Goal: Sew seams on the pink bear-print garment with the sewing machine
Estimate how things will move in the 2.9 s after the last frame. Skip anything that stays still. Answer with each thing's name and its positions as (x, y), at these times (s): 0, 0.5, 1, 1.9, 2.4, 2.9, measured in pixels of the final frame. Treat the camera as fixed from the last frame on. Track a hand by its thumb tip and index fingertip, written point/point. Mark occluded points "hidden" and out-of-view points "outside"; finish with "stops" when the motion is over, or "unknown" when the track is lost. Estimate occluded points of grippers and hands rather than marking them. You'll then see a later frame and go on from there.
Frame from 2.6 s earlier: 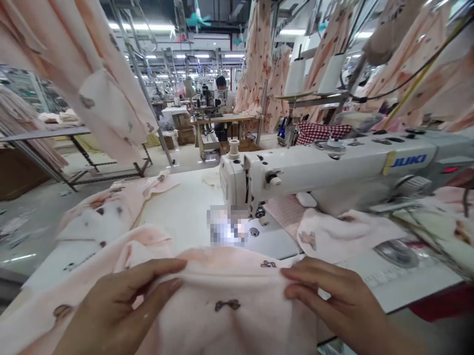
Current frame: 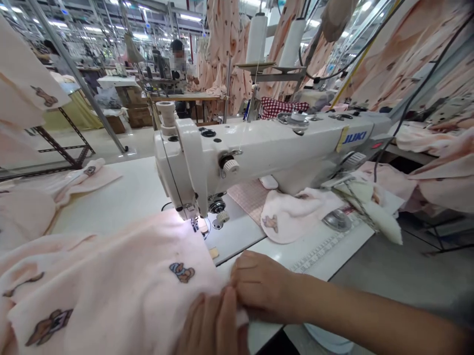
pink bear-print fleece garment: (122, 291) (116, 338) (114, 329) (112, 319) (116, 320) (105, 307)
right hand: (232, 303)/(237, 304) (230, 317)/(229, 317) (241, 330)/(243, 330) outside/(258, 342) (237, 337)/(247, 323) (260, 354)/(254, 336)

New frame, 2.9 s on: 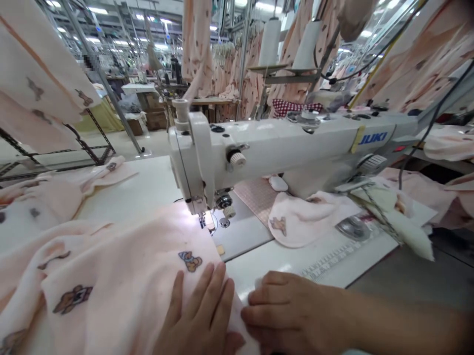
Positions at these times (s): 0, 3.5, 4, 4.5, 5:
pink bear-print fleece garment: (118, 286) (127, 341) (108, 311) (103, 300) (117, 280)
left hand: (236, 324)/(229, 281) (139, 264)/(150, 262) (182, 252)/(187, 247) (207, 289)/(205, 246) (208, 262)/(210, 238)
right hand: (261, 353)/(256, 334) outside/(193, 319) (233, 298)/(214, 291) (220, 229)/(220, 229) (224, 215)/(227, 216)

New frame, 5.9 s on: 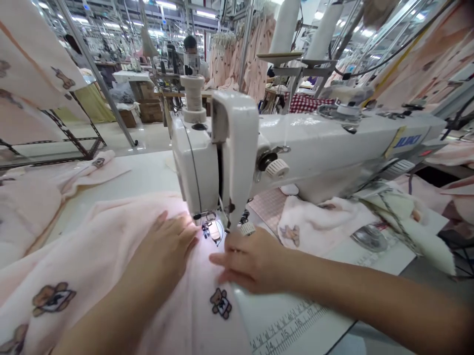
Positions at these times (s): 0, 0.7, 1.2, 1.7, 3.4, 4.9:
pink bear-print fleece garment: (118, 276) (111, 265) (107, 271) (105, 275) (129, 305) (145, 298)
left hand: (193, 239)/(196, 233) (196, 303)/(200, 307) (194, 299)/(204, 299) (181, 295)/(200, 289) (159, 280)/(161, 266) (192, 246)/(203, 237)
right hand: (217, 292)/(211, 268) (215, 281)/(214, 277) (221, 306)/(226, 292) (220, 345)/(224, 333) (258, 252)/(242, 250) (227, 244)/(233, 248)

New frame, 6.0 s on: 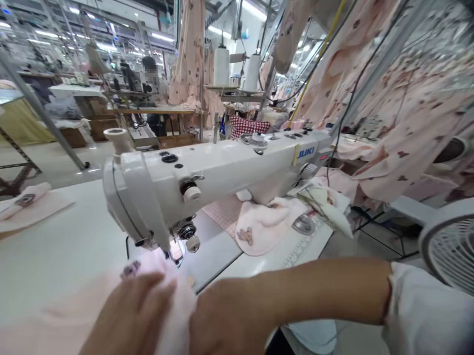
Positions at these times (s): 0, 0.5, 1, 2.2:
pink bear-print fleece garment: (118, 311) (65, 312) (21, 312) (49, 303)
left hand: (159, 305)/(171, 287) (133, 288)/(132, 265) (140, 255)/(148, 252) (162, 271)/(165, 260)
right hand: outside/(191, 352) (209, 335)/(190, 302) (180, 280)/(171, 270) (176, 292)/(179, 281)

